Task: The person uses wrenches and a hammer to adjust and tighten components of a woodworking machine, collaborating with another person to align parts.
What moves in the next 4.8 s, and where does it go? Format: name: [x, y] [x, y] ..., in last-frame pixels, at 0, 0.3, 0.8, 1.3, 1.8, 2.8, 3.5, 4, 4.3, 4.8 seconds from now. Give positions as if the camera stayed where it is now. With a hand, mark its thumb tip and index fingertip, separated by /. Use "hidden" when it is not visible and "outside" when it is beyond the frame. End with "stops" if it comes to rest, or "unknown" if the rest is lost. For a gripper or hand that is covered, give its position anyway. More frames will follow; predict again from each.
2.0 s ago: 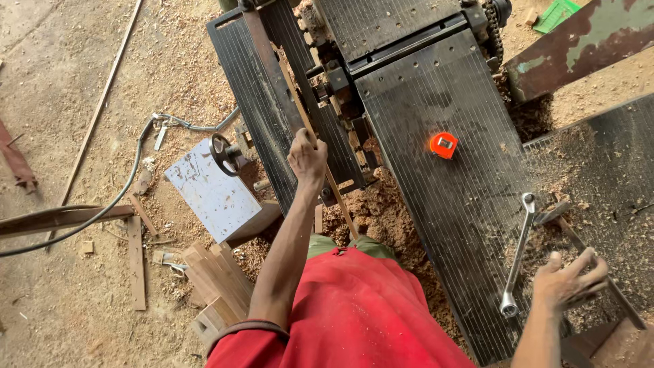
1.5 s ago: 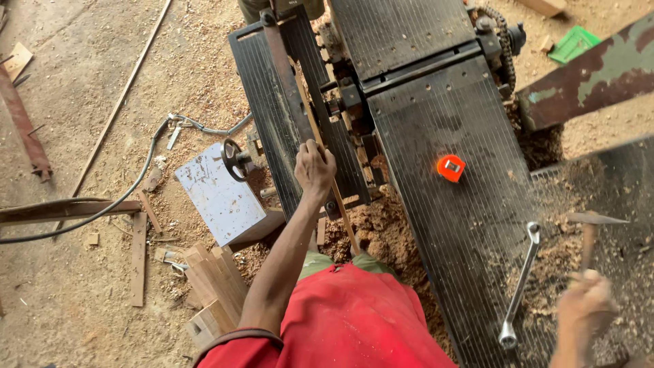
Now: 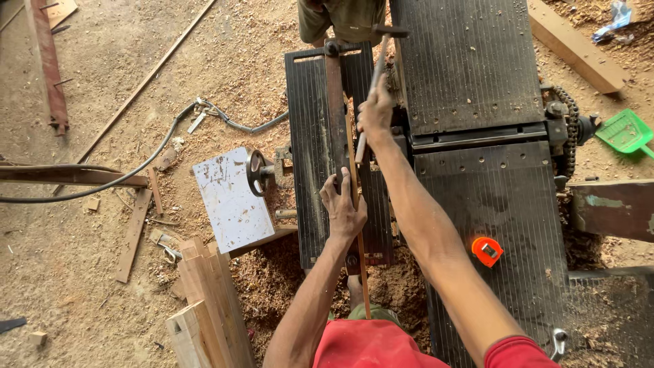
wooden-handled hammer: [375, 84] [364, 93] [365, 99] [386, 119] [402, 268] [381, 202] [376, 94] [373, 116] [399, 235] [420, 346]
thin wooden strip: [357, 204] [356, 204] [357, 206] [352, 204] [350, 208] [351, 216] [354, 202] [353, 204] [351, 210] [354, 221]
left hand: [356, 200]/[343, 170] [358, 198]/[343, 170] [357, 201]/[346, 171] [350, 195]/[345, 169] [350, 203]/[344, 178] [354, 209]/[339, 179] [353, 205]/[344, 173] [353, 204]/[344, 173] [348, 198]/[342, 169] [355, 212]/[350, 184]
right hand: [379, 82]/[375, 78] [365, 93]/[360, 85] [367, 94]/[360, 91] [385, 121]/[390, 102] [401, 281]/[408, 255] [384, 216]/[389, 192] [376, 95]/[380, 80] [374, 118]/[377, 97] [399, 243]/[406, 216] [419, 365]/[429, 334]

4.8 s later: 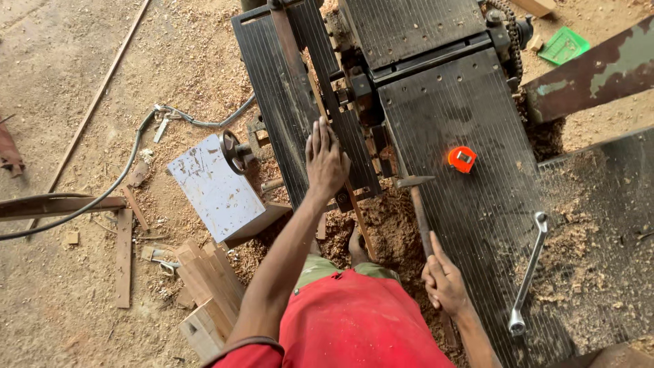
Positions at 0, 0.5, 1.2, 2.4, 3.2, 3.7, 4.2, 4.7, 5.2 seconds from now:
wooden-handled hammer: [428, 245] [398, 257] [398, 244] [486, 226] [418, 238] [376, 256] [340, 249] [326, 249] [334, 250]
thin wooden strip: [338, 162] [336, 162] [336, 161] [334, 156] [330, 122] [327, 122] [325, 127] stops
left hand: [337, 153]/[324, 126] [342, 144]/[320, 118] [332, 144]/[316, 120] [349, 181]/[344, 163] [346, 160]/[343, 151] [346, 171]/[344, 166] stops
right hand: [431, 259]/[433, 234] [398, 269]/[398, 244] [395, 259]/[394, 236] [474, 234]/[486, 237] [410, 259]/[416, 257] [377, 277]/[381, 270] [344, 262]/[346, 268] [332, 261]/[339, 260] [340, 265]/[346, 265]

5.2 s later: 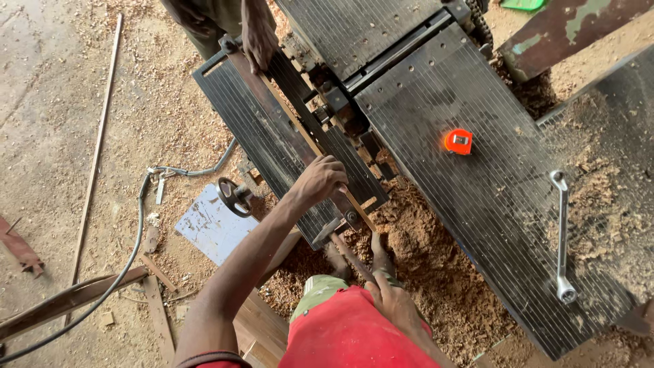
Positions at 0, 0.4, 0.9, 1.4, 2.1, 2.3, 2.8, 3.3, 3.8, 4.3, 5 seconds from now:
wooden-handled hammer: [361, 268] [359, 266] [400, 268] [418, 210] [363, 132] [328, 101] [295, 79] [318, 31] [298, 73] [317, 75] [437, 120]
thin wooden strip: [315, 149] [314, 145] [320, 146] [319, 147] [324, 147] [322, 148] [326, 147] [330, 149] [329, 147] [325, 148] [334, 164]
orange tape measure: [458, 141] [458, 141] [458, 141] [458, 141] [458, 141] [458, 141] [458, 141] [458, 141] [458, 141] [458, 141] [477, 141]
left hand: [347, 187]/[345, 184] [348, 190]/[346, 181] [329, 157]/[307, 132] [331, 165]/[313, 147] [329, 163]/[332, 158] [331, 165]/[328, 160] [338, 165]/[332, 162] [341, 164]/[334, 162] [341, 164]/[334, 162] [332, 159]/[311, 138] [341, 177]/[323, 153]
right hand: [372, 283]/[376, 280] [370, 280]/[380, 277] [416, 292]/[420, 289] [424, 228]/[422, 234] [378, 142]/[367, 137] [341, 107]/[332, 98] [300, 77]/[295, 68] [318, 44]/[320, 24] [303, 74]/[298, 60] [321, 80]/[317, 60] [435, 144]/[447, 125]

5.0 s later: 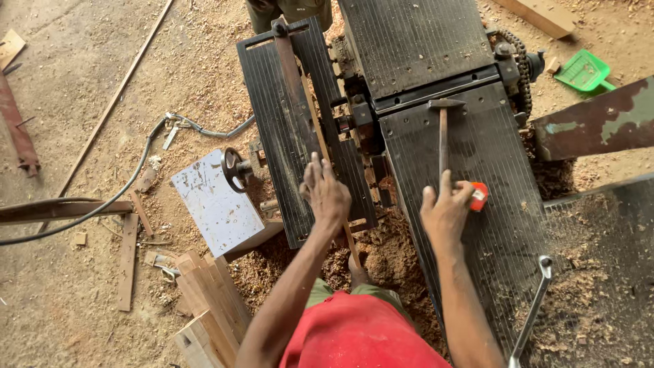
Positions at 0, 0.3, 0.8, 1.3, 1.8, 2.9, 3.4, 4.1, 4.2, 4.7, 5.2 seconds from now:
wooden-handled hammer: [445, 162] [454, 162] [454, 162] [454, 162] [454, 162] [454, 162] [454, 162] [454, 162] [454, 162] [406, 205] [318, 285]
thin wooden strip: [329, 172] [329, 163] [366, 277] [341, 182] [337, 155] [328, 123] [323, 92] [302, 69] stops
orange tape measure: [476, 195] [501, 190] stops
left hand: [332, 186]/[322, 158] [323, 140]/[314, 111] [342, 273]/[345, 264] [346, 182]/[328, 147] [312, 141]/[321, 116] [304, 101]/[310, 73] [321, 101]/[314, 76] [325, 176]/[313, 152] [323, 180]/[314, 156] [317, 180]/[309, 157] [300, 175]/[302, 154]
right hand: [430, 186]/[449, 172] [349, 243]/[357, 241] outside/[405, 363] [366, 269]/[364, 273] [363, 243]/[369, 219] [362, 209]/[361, 211] [348, 160]/[352, 164] [415, 157]/[426, 160] [438, 170]/[462, 168] [409, 232]/[418, 234] [321, 299]/[331, 297]

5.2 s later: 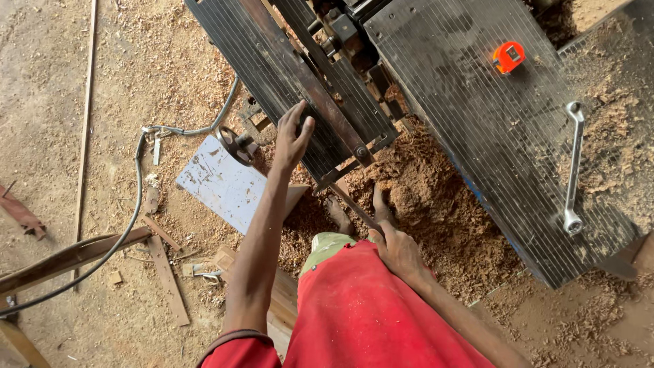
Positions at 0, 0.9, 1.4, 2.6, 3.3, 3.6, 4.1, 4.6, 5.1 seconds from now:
wooden-handled hammer: [366, 219] [357, 212] [379, 205] [369, 210] [357, 214] [370, 207] [373, 216] [391, 142] outside
left hand: [309, 120]/[301, 101] [308, 122]/[304, 106] [308, 122]/[304, 107] [308, 120]/[305, 107] [297, 118]/[303, 107] [298, 118]/[304, 106] [311, 117]/[305, 105] [349, 106]/[309, 96] [350, 107]/[311, 91]
right hand: [373, 230]/[380, 228] [369, 225]/[378, 225] [386, 223]/[396, 225] [376, 224]/[386, 226] [369, 222]/[377, 223] [377, 220]/[386, 221] [383, 238]/[391, 235] [404, 161]/[397, 174] outside/[305, 3]

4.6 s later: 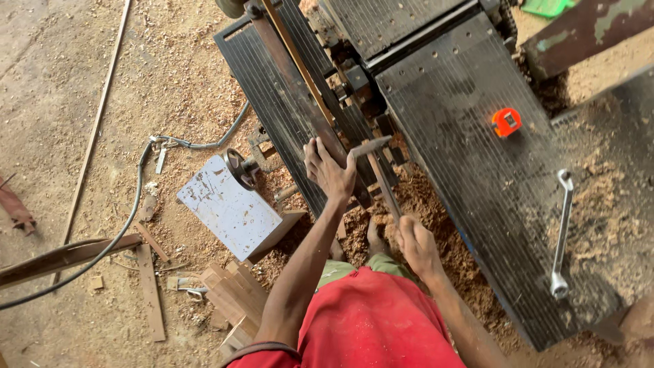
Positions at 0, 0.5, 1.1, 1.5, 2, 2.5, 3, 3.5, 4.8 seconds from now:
wooden-handled hammer: [389, 199] [328, 57] [317, 29] [314, 29] [315, 33] [362, 45] [469, 136] [479, 147] [479, 147]
thin wooden strip: [294, 51] [294, 51] [294, 51] [294, 51] [294, 51] [294, 51] outside [387, 68] [382, 152]
left hand: [353, 153]/[315, 139] [354, 154]/[318, 136] [355, 151]/[321, 134] [356, 152]/[321, 134] [356, 151]/[322, 134] [349, 142]/[315, 130] [271, 17]/[269, 18] [408, 173]/[403, 176] [344, 143]/[341, 142]
right hand: [400, 217]/[392, 226] [329, 54]/[322, 55] [311, 28]/[305, 39] [316, 29]/[311, 22] [314, 32]/[308, 40] [358, 57]/[359, 48] [465, 153]/[476, 143] [395, 136]/[386, 149] [405, 246]/[400, 260]

